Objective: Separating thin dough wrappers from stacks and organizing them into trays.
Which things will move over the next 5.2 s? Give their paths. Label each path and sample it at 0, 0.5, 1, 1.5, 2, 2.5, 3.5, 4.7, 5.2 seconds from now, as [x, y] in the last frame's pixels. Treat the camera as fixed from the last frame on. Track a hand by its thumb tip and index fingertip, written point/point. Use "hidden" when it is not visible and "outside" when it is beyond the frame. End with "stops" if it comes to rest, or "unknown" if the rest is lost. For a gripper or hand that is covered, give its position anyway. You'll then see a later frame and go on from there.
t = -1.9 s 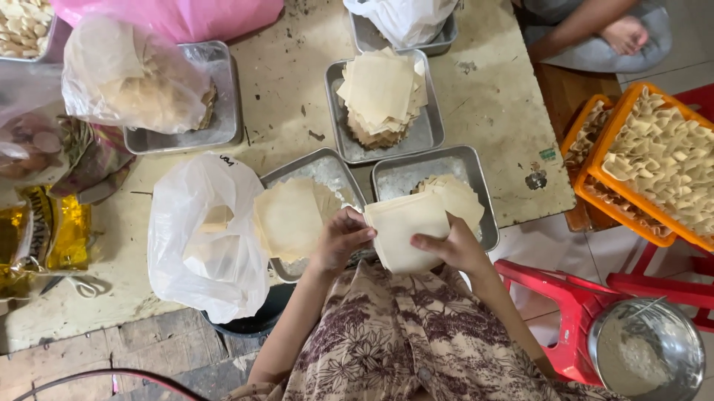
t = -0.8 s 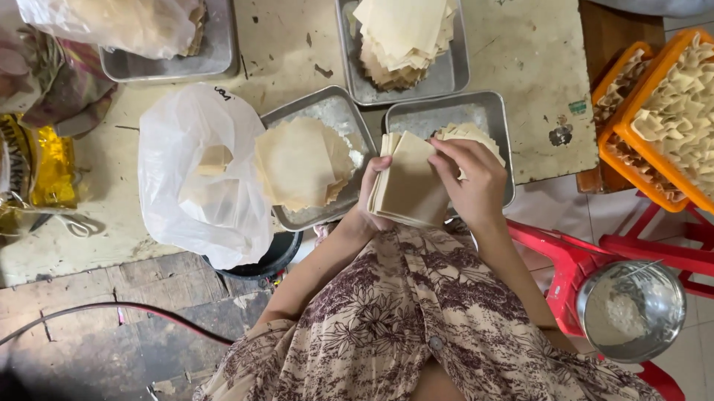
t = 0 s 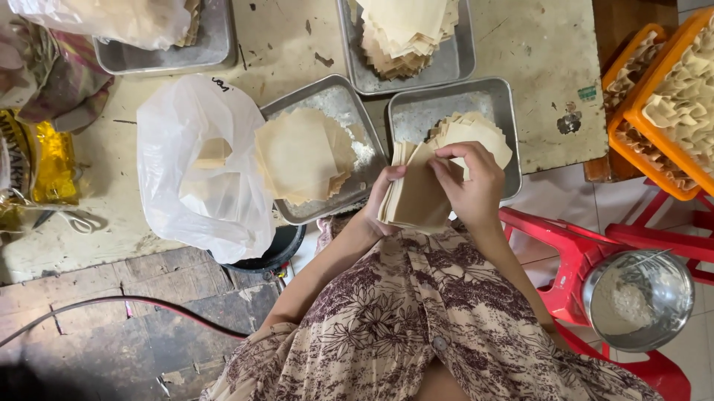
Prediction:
stack of square dough wrappers: [413, 187] [401, 195] [399, 182] [376, 168] [385, 175] [398, 192] [397, 180] [397, 194] [398, 194]
thin square dough wrapper: [426, 187] [417, 201] [432, 207] [501, 174] [466, 154] [473, 148] hidden hidden hidden
left hand: [406, 168]/[433, 173] [402, 177]/[428, 183] [378, 151]/[418, 147] [344, 148]/[402, 130] [372, 144]/[417, 136] [388, 166]/[414, 168] [387, 149]/[416, 149] [395, 175]/[417, 183] [396, 174]/[414, 183]
right hand: [433, 160]/[438, 153] [418, 183]/[424, 172] [451, 193]/[443, 193] [533, 158]/[537, 149] [488, 153]/[511, 136] [403, 188]/[403, 155] [465, 155]/[472, 140] [413, 171]/[415, 156] [410, 166]/[413, 150]

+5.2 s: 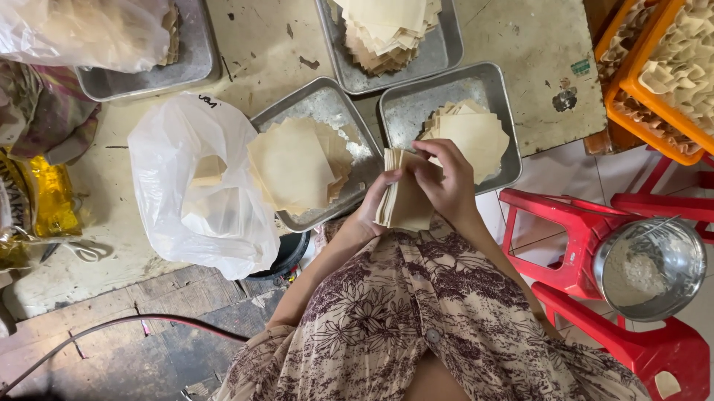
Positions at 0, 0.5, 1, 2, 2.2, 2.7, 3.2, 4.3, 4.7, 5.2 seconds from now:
stack of square dough wrappers: [404, 192] [404, 191] [405, 196] [388, 181] [393, 181] [407, 189] [390, 177] [403, 189] stops
thin square dough wrapper: hidden hidden [421, 201] [472, 140] [470, 143] [476, 135] hidden hidden hidden hidden
left hand: [400, 172]/[419, 178] [401, 172]/[421, 179] [404, 172]/[429, 181] [369, 162]/[404, 139] [374, 158]/[408, 138] [390, 158]/[419, 156] [368, 149]/[405, 141] [393, 162]/[417, 172] [393, 162]/[419, 174] [398, 167]/[421, 180]
right hand: [414, 162]/[415, 146] [423, 162]/[420, 159] [410, 183]/[421, 175] [488, 128]/[502, 120] [487, 142]/[517, 122] [406, 193]/[413, 157] [490, 131]/[502, 129] [409, 168]/[416, 146] [411, 166]/[417, 149] [423, 166]/[421, 151]

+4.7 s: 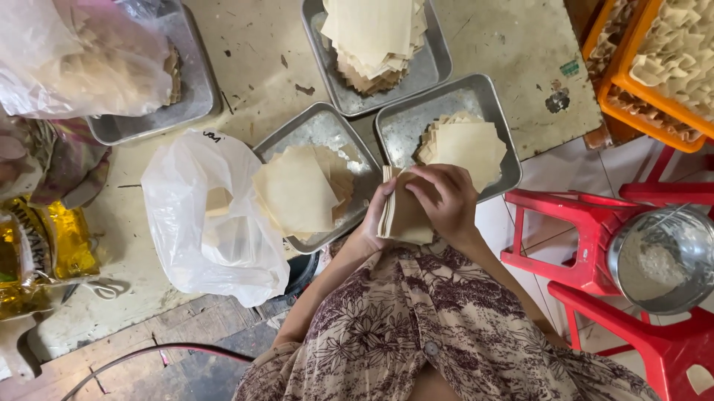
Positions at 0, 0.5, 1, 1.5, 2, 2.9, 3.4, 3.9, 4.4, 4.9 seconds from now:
stack of square dough wrappers: [405, 206] [406, 208] [403, 210] [403, 215] [384, 197] [395, 202] [401, 206] [388, 199] [394, 203] [400, 203]
thin square dough wrapper: hidden hidden [416, 209] [415, 212] [476, 204] [471, 151] [471, 151] hidden hidden hidden
left hand: [394, 180]/[421, 189] [399, 185]/[422, 195] [406, 185]/[428, 196] [401, 181]/[423, 190] [356, 165]/[401, 152] [370, 172]/[408, 157] [385, 177]/[417, 181] [372, 175]/[402, 161] [383, 178]/[410, 165] [397, 192]/[413, 197]
right hand: [411, 184]/[415, 167] [423, 182]/[419, 169] [415, 197]/[423, 185] [417, 222]/[403, 206] [495, 192]/[490, 185] [451, 192]/[453, 170] [403, 199]/[406, 174] [479, 170]/[483, 161] [482, 147]/[508, 119] [405, 196]/[399, 169]

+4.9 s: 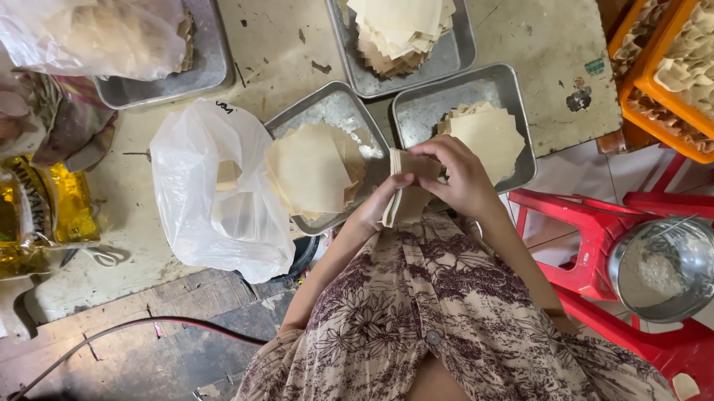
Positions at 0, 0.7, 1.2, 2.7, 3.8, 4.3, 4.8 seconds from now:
thin square dough wrapper: hidden hidden hidden hidden hidden [431, 184] [513, 142]
left hand: [407, 175]/[423, 182] [413, 155]/[435, 168] [401, 151]/[412, 135] [409, 152]/[431, 152] [408, 158]/[439, 165] [415, 161]/[436, 158] [387, 188]/[429, 137]
right hand: [416, 179]/[412, 151] [421, 161]/[422, 166] [387, 218]/[405, 161] [408, 208]/[407, 186] [411, 199]/[411, 189] [441, 174]/[446, 159] [547, 140]/[560, 131]

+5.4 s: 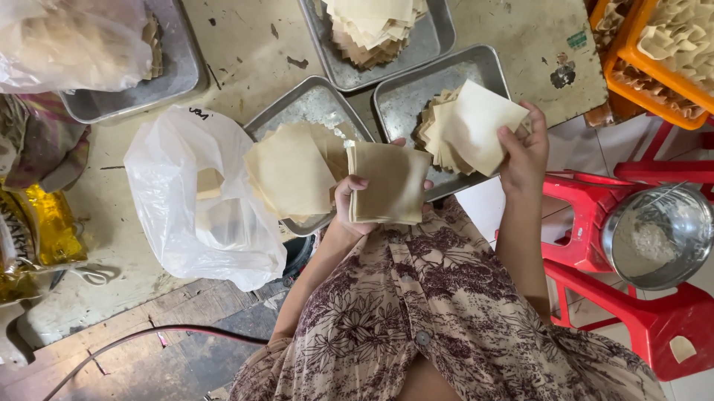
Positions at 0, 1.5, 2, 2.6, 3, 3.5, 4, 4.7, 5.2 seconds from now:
left hand: [369, 189]/[406, 132] [381, 155]/[412, 148] [389, 149]/[417, 157] [377, 141]/[414, 140] [381, 140]/[411, 137] [383, 145]/[413, 139] [387, 149]/[418, 148] [382, 147]/[419, 157] [389, 159]/[419, 167]
right hand: [501, 129]/[525, 106] [486, 119]/[508, 102] [399, 171]/[397, 146] [388, 201]/[391, 164] [380, 209]/[375, 183] [386, 211]/[380, 188] [390, 207]/[384, 186] [402, 189]/[388, 190] [407, 184]/[404, 168]

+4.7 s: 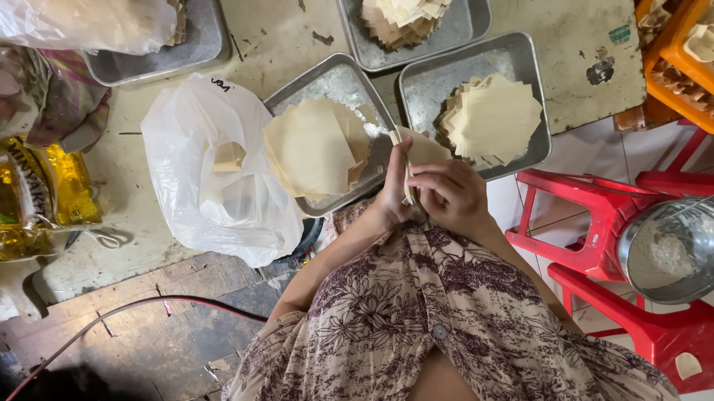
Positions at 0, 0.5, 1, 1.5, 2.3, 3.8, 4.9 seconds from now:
stack of square dough wrappers: [417, 167] [412, 164] [418, 177] [417, 170] [425, 170] [425, 179] [414, 161]
thin square dough wrapper: hidden [429, 158] [464, 163] [527, 142] [504, 118] stops
left hand: [408, 136]/[444, 149] [415, 149]/[443, 160] [410, 156]/[440, 145] [396, 164]/[441, 126] [403, 147]/[436, 146] [409, 137]/[450, 136] [393, 126]/[436, 131]
right hand: [427, 181]/[413, 181] [432, 176]/[430, 159] [499, 146]/[509, 140] [561, 128]/[569, 126] [454, 158]/[467, 126] [418, 162]/[419, 135] [408, 194]/[398, 183]

